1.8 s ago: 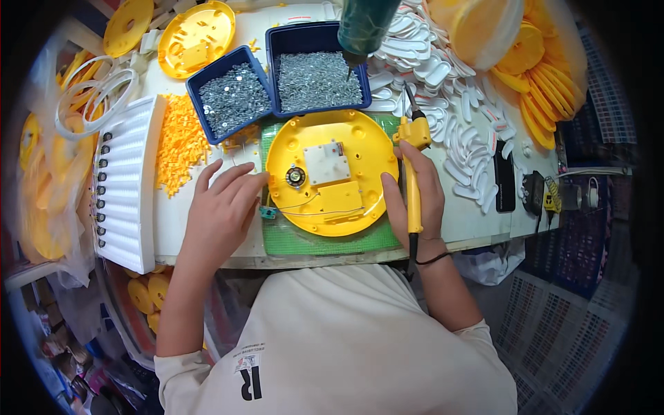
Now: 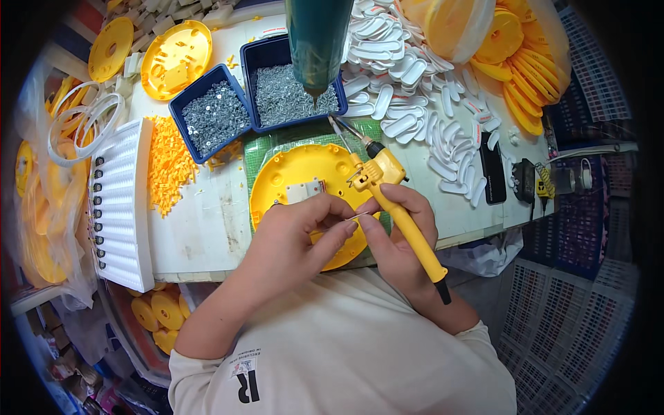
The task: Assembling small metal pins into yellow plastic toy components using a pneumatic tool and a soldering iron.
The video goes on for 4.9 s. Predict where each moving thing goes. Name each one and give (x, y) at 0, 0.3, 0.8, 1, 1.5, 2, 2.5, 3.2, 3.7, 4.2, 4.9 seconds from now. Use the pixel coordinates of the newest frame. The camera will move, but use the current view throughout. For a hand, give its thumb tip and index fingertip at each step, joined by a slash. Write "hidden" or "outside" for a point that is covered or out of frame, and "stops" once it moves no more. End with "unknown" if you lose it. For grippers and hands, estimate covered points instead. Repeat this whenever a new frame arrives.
yellow soldering iron: (394, 205) (392, 210) (412, 208) (412, 211) (405, 212) (412, 208) (407, 209) (404, 208) (406, 209) (510, 233) (565, 249)
left hand: (346, 228)/(342, 221) (339, 220)/(333, 216) (310, 196)/(304, 194) (309, 196)/(303, 195) (310, 197)/(303, 195) (309, 198)/(302, 197) (302, 192)/(296, 187) (308, 191)/(304, 189) (307, 191)/(303, 188) (306, 191)/(302, 189) (295, 216)/(292, 167)
right hand: (362, 224)/(381, 187) (363, 223)/(375, 190) (418, 220)/(412, 195) (419, 225)/(412, 200) (413, 227)/(406, 204) (419, 222)/(412, 199) (414, 222)/(407, 201) stops

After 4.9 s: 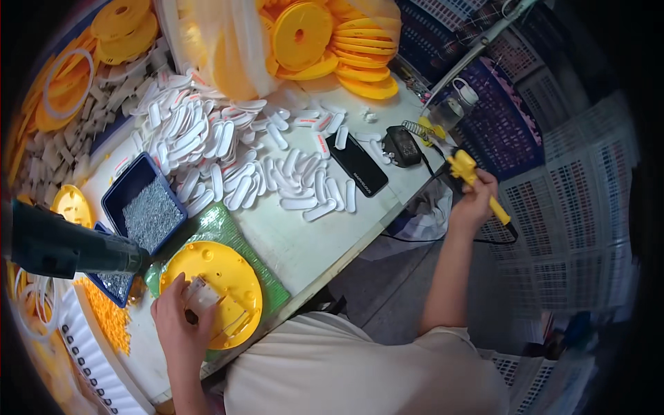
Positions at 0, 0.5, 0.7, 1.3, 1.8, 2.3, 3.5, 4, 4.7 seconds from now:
yellow soldering iron: (477, 182) (451, 160) (450, 154) stops
yellow round toy base with motor and speaker: (212, 295) (212, 295) (212, 295) (200, 283) (215, 282) (206, 295) (201, 302) stops
small teal switch with wires: hidden hidden hidden (193, 340) (187, 334) (181, 328) stops
left hand: (209, 311)/(181, 278) (184, 348)/(155, 320) (206, 362)/(180, 338) (175, 338)/(173, 330) (128, 321)/(125, 321) (122, 322)/(121, 322) (178, 330)/(175, 320) (182, 327)/(171, 319) (183, 331)/(163, 318)
right hand: (472, 180)/(472, 169) (452, 155)/(447, 153) (394, 180)/(386, 175) (204, 341)/(185, 337) (197, 348)/(193, 341) (195, 333)/(182, 327) (193, 329)/(179, 324) stops

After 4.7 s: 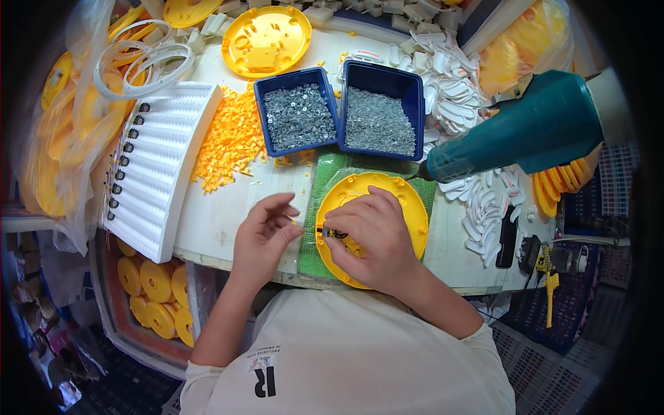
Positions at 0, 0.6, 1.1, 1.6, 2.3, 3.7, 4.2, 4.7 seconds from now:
left hand: (297, 228)/(290, 200) (319, 234)/(304, 180) (321, 241)/(320, 207) (314, 237)/(314, 221) (318, 228)/(312, 224) (315, 227)/(318, 199) (306, 230)/(332, 207) (304, 226)/(324, 207)
right hand: (333, 240)/(332, 229) (333, 249)/(329, 233) (340, 241)/(334, 216) (332, 248)/(325, 228) (335, 240)/(330, 220) (384, 233)/(386, 202) (406, 198)/(407, 180) (440, 144)/(441, 136)

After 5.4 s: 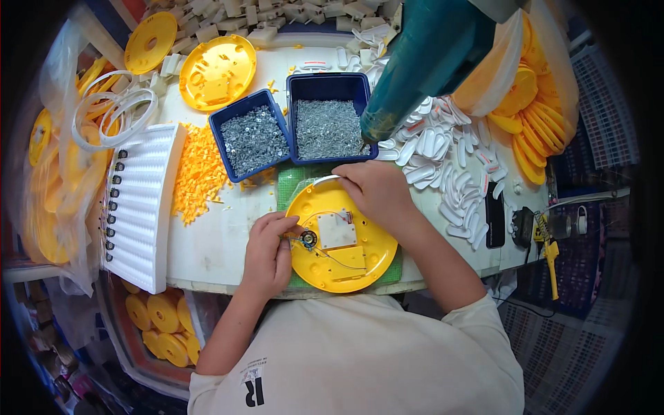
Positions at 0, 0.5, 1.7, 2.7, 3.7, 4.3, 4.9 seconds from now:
yellow round toy base with motor and speaker: (340, 234) (345, 233) (316, 239) (330, 232) (376, 277) stops
yellow round cover with centre hole: (518, 90) (518, 90) (518, 90) (511, 81) (348, 234) (324, 253) (309, 241)
white plastic ring: hidden hidden hidden hidden hidden (120, 120) (110, 94)
left hand: (279, 241)/(294, 220) (282, 240)/(295, 220) (258, 248)/(270, 231) (260, 237)/(268, 223) (324, 278)/(309, 208) (141, 141)/(135, 122) (101, 115)/(103, 110)
right hand: (342, 180)/(339, 172) (390, 190)/(392, 180) (378, 293)/(379, 284) (485, 88)/(489, 91) (346, 299)/(339, 300) (404, 213)/(375, 202) (391, 214)/(368, 202)

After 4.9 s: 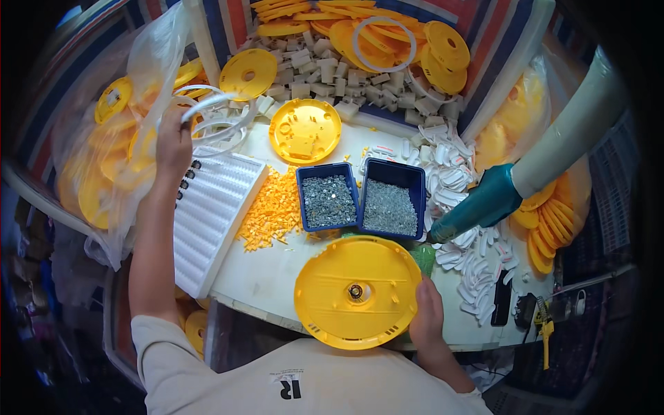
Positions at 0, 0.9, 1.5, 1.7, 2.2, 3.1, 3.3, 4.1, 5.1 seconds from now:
yellow round toy base with motor and speaker: (417, 317) (417, 317) (417, 317) (417, 317) (417, 317) (417, 317) (417, 317) (348, 293) (379, 288)
white oval label plate: (368, 248) (368, 248) (368, 248) (368, 248) (368, 248) (368, 248) (368, 248) (368, 248) (380, 266)
yellow round cover with centre hole: (358, 292) (369, 285) (357, 291) (356, 288) (367, 295) (356, 277) (357, 281) (394, 292) (389, 303)
white plastic ring: (207, 106) (367, 286) (363, 293) (360, 304) (362, 302) (350, 278) (352, 282) (363, 325) hidden
left hand: (194, 121)/(196, 117) (319, 290)/(314, 246) (278, 270)/(320, 263) (272, 266)/(321, 260) (303, 298)/(320, 266) (287, 260)/(301, 254) (290, 262)/(306, 256) (338, 288)/(340, 268) (369, 297)/(361, 267)
right hand: (422, 283)/(405, 272) (418, 279)/(409, 253) (416, 266)/(419, 253) (416, 271)/(418, 252) (408, 270)/(410, 254) (407, 282)/(400, 265) (411, 283)/(402, 269) (395, 306)/(403, 285) (393, 315)/(396, 294)

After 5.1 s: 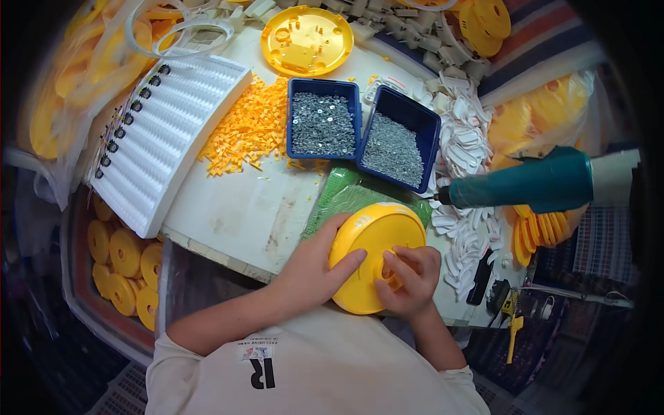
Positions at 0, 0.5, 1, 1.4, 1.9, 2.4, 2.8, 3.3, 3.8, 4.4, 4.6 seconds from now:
yellow round toy base with motor and speaker: (370, 244) (399, 255) (372, 236) stops
white oval label plate: (371, 216) (385, 253) hidden hidden hidden hidden hidden hidden hidden hidden hidden
yellow round cover with centre hole: (380, 264) (375, 288) hidden hidden hidden hidden hidden hidden hidden hidden hidden
left hand: (358, 252)/(353, 214) (342, 275)/(348, 223) (318, 265)/(337, 259) (322, 266)/(342, 259) (381, 155)/(384, 146) (378, 152)/(380, 146) (355, 210)/(360, 201) (336, 252)/(345, 243) (367, 176)/(376, 165) (373, 150)/(378, 145) (372, 160)/(380, 154)
right hand: (378, 276)/(388, 253) (428, 277)/(408, 245) (384, 282)/(392, 270) (407, 172)/(411, 164) (413, 192)/(419, 187) (395, 242)/(400, 235) (402, 164)/(405, 154) (410, 168)/(414, 165) (409, 204)/(408, 196) (412, 205)/(407, 196) (401, 164)/(403, 155)

